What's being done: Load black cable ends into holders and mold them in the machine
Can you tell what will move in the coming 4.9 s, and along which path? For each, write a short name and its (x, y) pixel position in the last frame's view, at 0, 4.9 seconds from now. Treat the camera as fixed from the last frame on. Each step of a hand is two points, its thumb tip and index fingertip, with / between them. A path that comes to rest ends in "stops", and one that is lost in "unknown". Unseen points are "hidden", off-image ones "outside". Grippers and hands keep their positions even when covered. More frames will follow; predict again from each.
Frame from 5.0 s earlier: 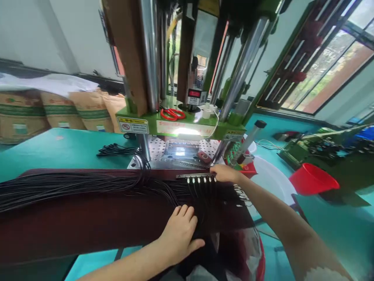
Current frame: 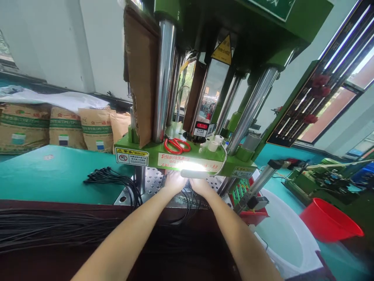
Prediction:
bunch of black cables: (192, 201) (187, 210)
left hand: (186, 176)/(185, 175) outside

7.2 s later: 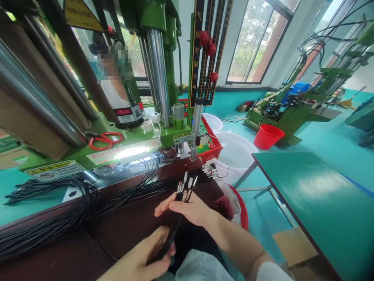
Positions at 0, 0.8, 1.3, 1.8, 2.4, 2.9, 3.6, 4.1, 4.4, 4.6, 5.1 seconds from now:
bunch of black cables: (177, 216) (150, 153) (179, 173) (156, 173) (184, 185) (184, 200) (181, 199) (199, 206) (211, 190) (208, 182) (193, 206)
right hand: (172, 204)/(164, 209) (199, 166)/(203, 177) (188, 149)/(183, 153) (200, 153)/(200, 160) (185, 167)/(188, 173) (176, 177)/(165, 172) (178, 172)/(188, 182) (193, 161)/(205, 167) (203, 162)/(212, 169) (207, 164)/(210, 171) (187, 177)/(176, 176)

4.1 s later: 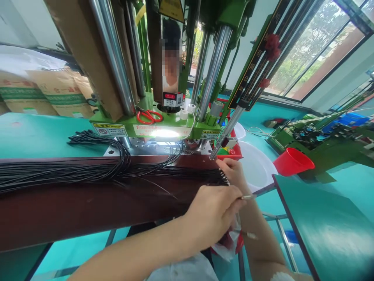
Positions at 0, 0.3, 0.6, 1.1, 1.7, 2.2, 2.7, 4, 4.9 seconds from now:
metal cable holder bar: hidden hidden hidden hidden (188, 147) (202, 168) (201, 169) (197, 173) (195, 175)
bunch of black cables: (222, 205) (228, 195) (227, 186) (208, 202) (178, 185) (192, 190) (194, 194) (188, 198) (186, 199)
right hand: (218, 161)/(227, 171) (227, 165)/(233, 174) (230, 169)/(231, 176) (209, 173)/(197, 169) (195, 159)/(191, 153) (211, 180)/(204, 176) (209, 184)/(204, 176) (206, 185)/(201, 177) (205, 186)/(200, 178)

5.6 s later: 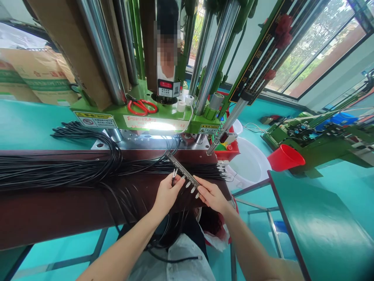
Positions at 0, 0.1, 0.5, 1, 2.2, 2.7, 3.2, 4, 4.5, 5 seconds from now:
metal cable holder bar: (184, 172) (184, 171) (186, 172) (183, 174) (183, 172) (184, 173) (187, 169) (194, 165) stops
bunch of black cables: (168, 150) (168, 150) (168, 150) (168, 150) (168, 150) (168, 150) (168, 150) (168, 150) (168, 150) (169, 133)
bunch of black cables: (180, 198) (180, 198) (179, 198) (179, 200) (177, 201) (177, 197) (178, 192) (186, 182) (182, 179) (182, 179)
left hand: (185, 179)/(180, 183) (184, 178)/(181, 183) (174, 174)/(172, 182) (178, 178)/(174, 185) unknown
right hand: (199, 186)/(193, 176) (198, 186)/(193, 177) (200, 185)/(193, 177) (198, 187)/(192, 178) (198, 185)/(193, 177) (199, 186)/(193, 178) (200, 184)/(196, 176) (192, 154)/(195, 156) unknown

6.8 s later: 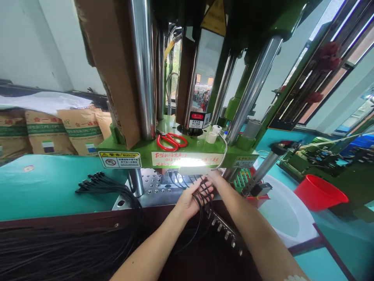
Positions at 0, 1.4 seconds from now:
bunch of black cables: (202, 197) (73, 192)
left hand: (199, 181)/(204, 178) (94, 185)/(86, 187)
right hand: (201, 160)/(199, 161) (225, 203)/(226, 201)

